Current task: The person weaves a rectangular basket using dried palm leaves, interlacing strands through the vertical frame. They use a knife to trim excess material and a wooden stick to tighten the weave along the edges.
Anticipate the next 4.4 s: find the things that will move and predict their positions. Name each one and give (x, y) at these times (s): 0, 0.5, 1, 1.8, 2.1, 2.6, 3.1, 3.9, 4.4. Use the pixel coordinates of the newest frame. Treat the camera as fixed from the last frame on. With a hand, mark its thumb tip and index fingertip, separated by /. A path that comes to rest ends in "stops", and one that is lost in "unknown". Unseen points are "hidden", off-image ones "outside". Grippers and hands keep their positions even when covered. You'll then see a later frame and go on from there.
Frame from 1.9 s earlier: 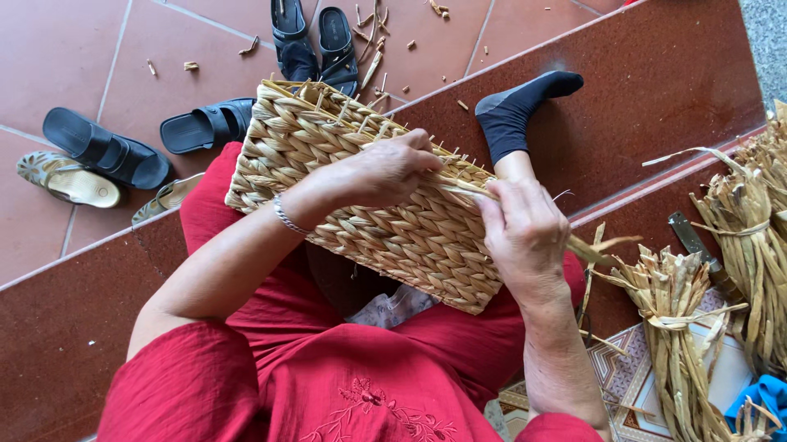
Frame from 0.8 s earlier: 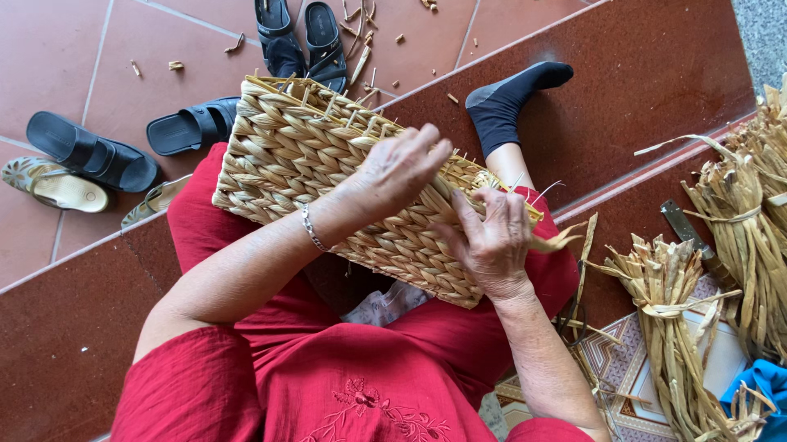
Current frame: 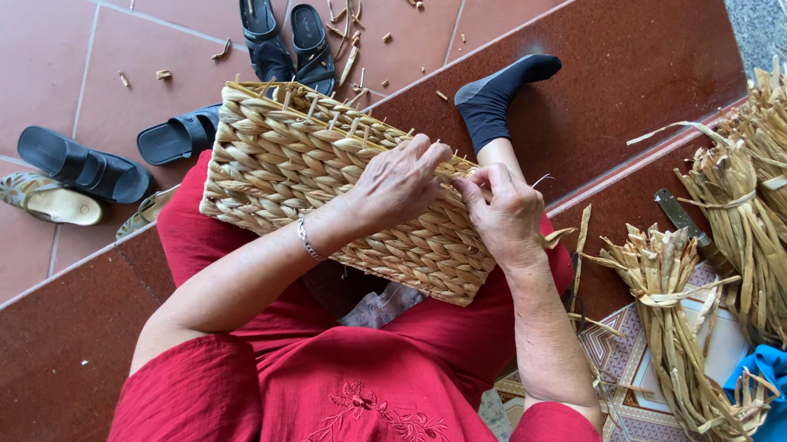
rectangular woven basket: (349, 194) (356, 194) (358, 187) (366, 191) (366, 196) (362, 198) stops
dried leaf weaving strands: (450, 184) (448, 200) (472, 217) (482, 217) (480, 212) (438, 188) (455, 187) (466, 186) (469, 192)
left hand: (435, 181)/(437, 168) (427, 172)/(429, 162) (429, 170)/(415, 167) (426, 181)/(432, 176) (413, 180)/(425, 171) (407, 200)/(417, 190) (426, 173)/(441, 158) (444, 207)/(451, 187) (449, 188)/(440, 186)
right hand: (457, 177)/(476, 177) (462, 206)/(480, 213) (579, 244)/(573, 261) (752, 266)/(766, 275) (655, 255)/(659, 254) (443, 190)/(452, 188) (468, 195)/(472, 183) (480, 185)/(491, 182) (468, 199)/(488, 195)

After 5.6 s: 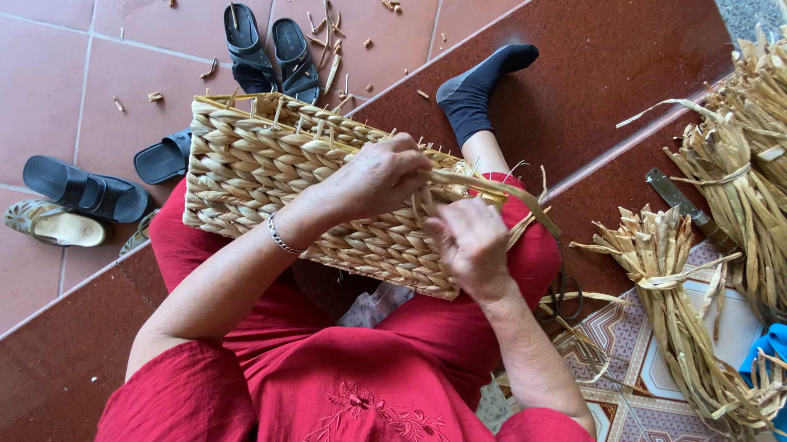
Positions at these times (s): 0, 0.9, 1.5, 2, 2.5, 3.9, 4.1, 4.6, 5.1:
dried leaf weaving strands: (450, 184) (444, 189) (446, 188) (441, 208) (456, 211) (460, 205) (476, 207) (480, 204) (481, 196)
left hand: (423, 183)/(424, 174) (420, 180)/(413, 169) (418, 196)/(424, 183) (421, 174)/(418, 169) (425, 167)/(430, 165) (443, 173)/(437, 169) (444, 174)/(450, 158) (458, 180)/(467, 179) (456, 219)/(447, 199)
right hand: (416, 224)/(431, 210) (398, 248)/(391, 236) (464, 186)/(476, 182) (453, 211)/(467, 220) (470, 231)/(491, 217) (471, 201)/(488, 210) (499, 203)/(520, 215) (489, 223)/(496, 218) (488, 187)/(499, 180)

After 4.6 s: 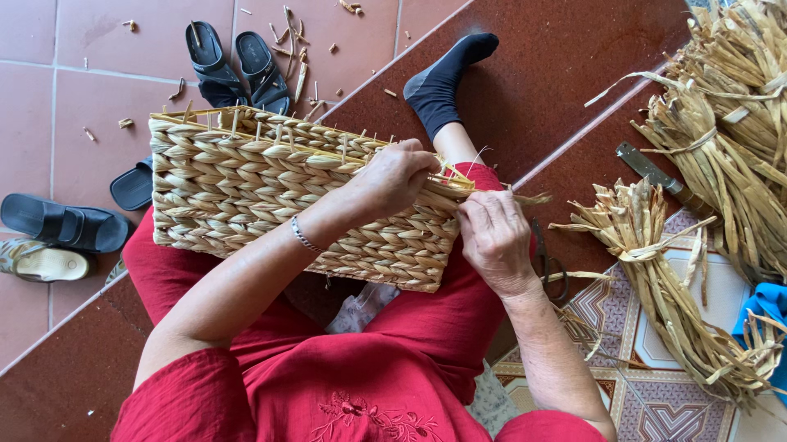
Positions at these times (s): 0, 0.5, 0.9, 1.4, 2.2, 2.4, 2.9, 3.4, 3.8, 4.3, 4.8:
dried leaf weaving strands: (449, 193) (447, 185) (446, 187) (457, 200) (462, 198) (465, 197) (468, 194) (466, 217) (477, 211) (495, 221) (464, 224)
left hand: (425, 172)/(434, 170) (427, 211)/(416, 192) (417, 201)/(427, 188) (430, 164)/(435, 146) (438, 183)/(452, 177) (431, 197)/(455, 180) (448, 195)/(459, 166) (438, 183)/(442, 171) (444, 179)/(448, 163) (446, 181)/(444, 174) (448, 188)/(442, 180)
right hand: (459, 211)/(464, 205) (451, 174)/(461, 166) (451, 177)/(478, 177) (474, 205)/(485, 210) (479, 217)/(483, 204) (479, 208)/(485, 202) (475, 185)/(479, 179) (471, 205)/(474, 207) (488, 249)/(508, 237) (543, 231)/(557, 224) (451, 215)/(462, 200)

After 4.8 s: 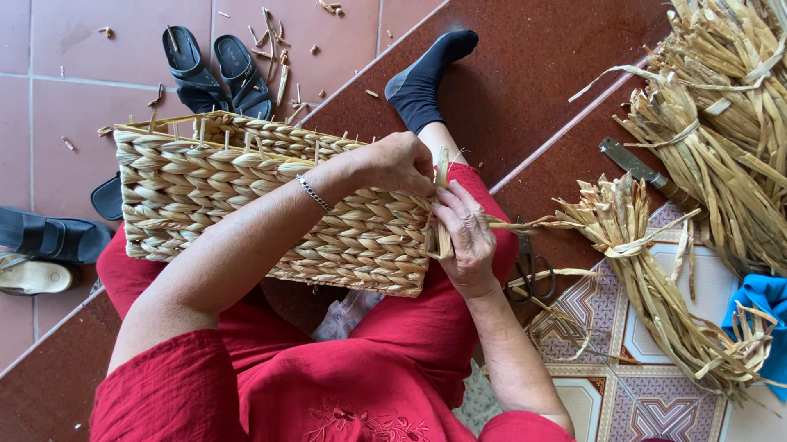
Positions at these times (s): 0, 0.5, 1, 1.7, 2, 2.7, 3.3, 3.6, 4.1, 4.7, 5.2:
dried leaf weaving strands: (443, 227) (440, 224) (443, 224) (438, 215) (441, 216) (474, 196) (480, 203) (457, 199) (466, 203) (479, 207) (479, 207)
left hand: (426, 190)/(421, 182) (409, 184)/(429, 181) (431, 195)/(441, 195) (438, 191)/(433, 187) (439, 190)/(436, 189) (374, 173)/(364, 149) (346, 194)/(343, 162) (406, 248)/(415, 201) (401, 256)/(407, 211) (134, 191)/(90, 175) (137, 171)/(139, 165)
right hand: (428, 218)/(438, 203) (420, 220)/(439, 202) (434, 208)/(446, 193) (452, 193)/(450, 187) (447, 195)/(445, 187) (514, 161)/(507, 169) (540, 182)/(549, 173) (459, 185)/(463, 187) (483, 189)/(490, 189) (496, 348)/(491, 364) (496, 351)/(492, 363)

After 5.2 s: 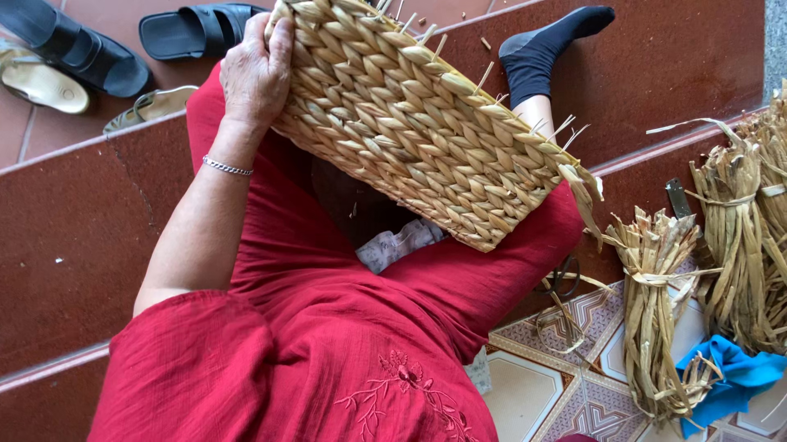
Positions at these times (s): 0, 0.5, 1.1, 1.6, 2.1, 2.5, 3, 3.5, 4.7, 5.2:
rectangular woven basket: (406, 120) (412, 122) (412, 117) (410, 118) (421, 120) (412, 119) (418, 116) (495, 150) (425, 211) (421, 215)
dried leaf weaving strands: (580, 194) (580, 194) (580, 194) (580, 194) (575, 178) (552, 177) (544, 170) (494, 171) (393, 191) (426, 188)
left hand: (289, 14)/(279, 8) (295, 12)/(280, 3) (291, 16)/(276, 12) (285, 21)/(272, 14) (506, 159)/(531, 150) (565, 159)/(545, 157) (576, 162)/(547, 155) (518, 121)/(487, 139) (351, 219)/(336, 202) (389, 219)/(403, 194)
right hand: (513, 326)/(506, 335) (517, 335)/(511, 340) (510, 323)/(506, 326) (497, 313)/(494, 313) (542, 317)/(543, 314) (569, 194)/(574, 186) (567, 155)/(557, 165) (545, 193)/(533, 184) (418, 228)/(426, 214) (444, 226)/(460, 225)

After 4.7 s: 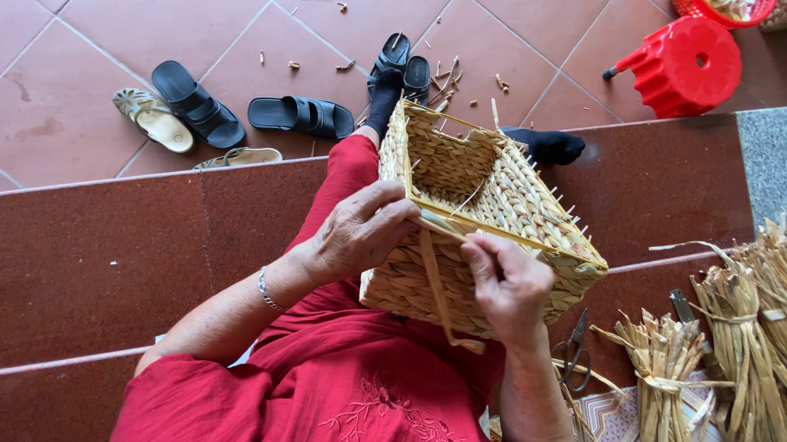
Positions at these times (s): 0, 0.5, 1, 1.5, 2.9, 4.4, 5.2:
dried leaf weaving strands: (440, 228) (468, 229) (461, 227) (450, 225) (457, 248) (446, 240) (464, 228)
left hand: (417, 228)/(414, 207) (444, 235)/(461, 213) (422, 240)/(439, 222) (427, 246)/(437, 229) (435, 225)/(440, 222) (447, 172)/(445, 169) (466, 220)/(459, 218)
right hand: (464, 247)/(472, 237) (490, 236)/(504, 232) (479, 234)/(496, 221) (463, 225)/(489, 232) (474, 258)/(496, 250) (444, 278)/(466, 263) (446, 256)/(449, 257)

